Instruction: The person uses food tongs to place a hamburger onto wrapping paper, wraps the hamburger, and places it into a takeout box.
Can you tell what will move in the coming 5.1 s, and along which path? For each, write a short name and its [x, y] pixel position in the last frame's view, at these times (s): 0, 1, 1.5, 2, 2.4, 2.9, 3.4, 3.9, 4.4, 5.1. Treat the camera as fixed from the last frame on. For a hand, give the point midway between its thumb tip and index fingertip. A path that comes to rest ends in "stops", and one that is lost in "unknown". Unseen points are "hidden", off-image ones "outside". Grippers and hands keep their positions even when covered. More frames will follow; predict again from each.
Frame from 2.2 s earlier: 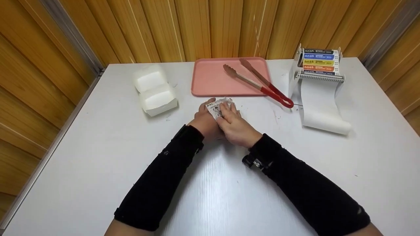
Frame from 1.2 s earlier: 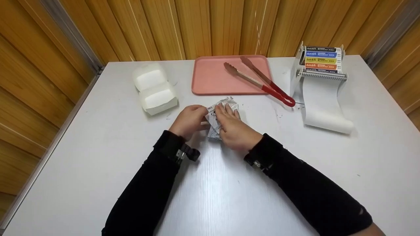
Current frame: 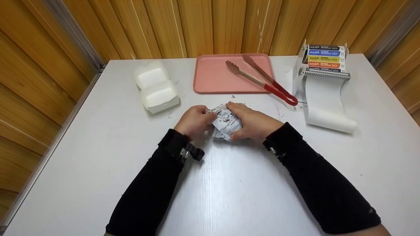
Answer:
left hand: [217, 120] [217, 119] [239, 121] [245, 134] [253, 142] unknown
right hand: [232, 123] [232, 129] [233, 126] [237, 127] [239, 126] [301, 79] [351, 91] [346, 94] [341, 94] [337, 93]

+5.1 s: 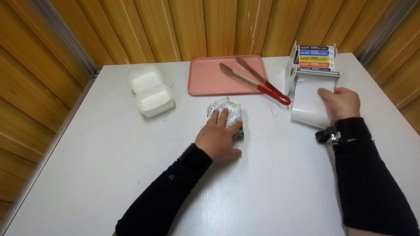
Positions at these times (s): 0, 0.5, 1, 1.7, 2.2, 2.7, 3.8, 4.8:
right hand: [328, 91] [325, 95] [325, 96] [325, 96] [330, 94] [330, 97] [326, 104] [325, 104]

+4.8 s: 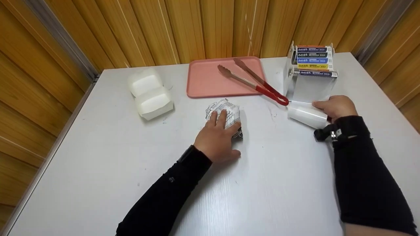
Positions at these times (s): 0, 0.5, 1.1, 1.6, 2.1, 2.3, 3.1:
dark blue sticker label: [317, 73] [317, 73] [307, 72] [306, 72] [308, 70] [310, 69] [298, 75]

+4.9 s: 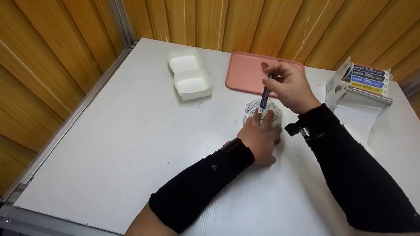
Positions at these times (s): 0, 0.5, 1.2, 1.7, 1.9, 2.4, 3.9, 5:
dark blue sticker label: [265, 96] [265, 92] [267, 90] [263, 99] [263, 99] [265, 98] [250, 102] [252, 105]
right hand: [268, 80] [270, 83] [265, 81] [260, 95] [259, 98] [260, 92] [249, 101] [257, 104]

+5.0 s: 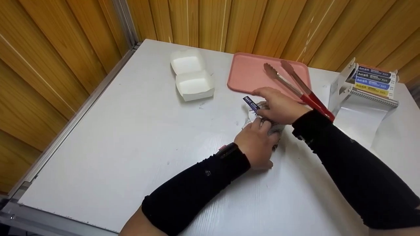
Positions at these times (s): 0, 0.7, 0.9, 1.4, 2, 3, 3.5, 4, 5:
hamburger wrapped in printed paper: [264, 122] [261, 122] [262, 122] [265, 126] [263, 125] [264, 121] [264, 122] [269, 125] [287, 122]
dark blue sticker label: [253, 106] [254, 109] [254, 109] [255, 108] [258, 113] [261, 112] [260, 112] [266, 116] hidden
left hand: [279, 153] [278, 156] [279, 154] [265, 133] [263, 115] [269, 120] [271, 125] [269, 132] [197, 101]
right hand: [258, 106] [264, 116] [265, 115] [260, 123] [261, 124] [265, 122] [266, 122] [268, 126] [285, 127]

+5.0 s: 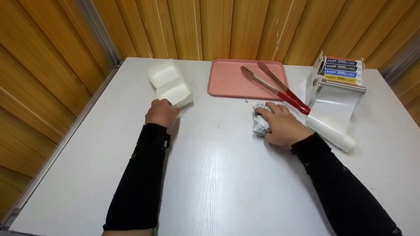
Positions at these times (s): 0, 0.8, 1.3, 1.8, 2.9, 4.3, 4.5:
hamburger wrapped in printed paper: [265, 120] [266, 119] [267, 119] [267, 118] [263, 111] [253, 131] [254, 132]
white clamshell takeout box: [170, 85] [185, 90] [199, 101] [219, 109] [248, 112] [254, 115] [253, 115]
dark blue sticker label: hidden hidden hidden hidden [259, 108] [244, 124] [243, 124]
left hand: [178, 110] [186, 121] [197, 129] [210, 139] [242, 148] [248, 136] [248, 137]
right hand: [264, 124] [261, 123] [259, 124] [262, 123] [258, 112] [252, 132] [261, 134]

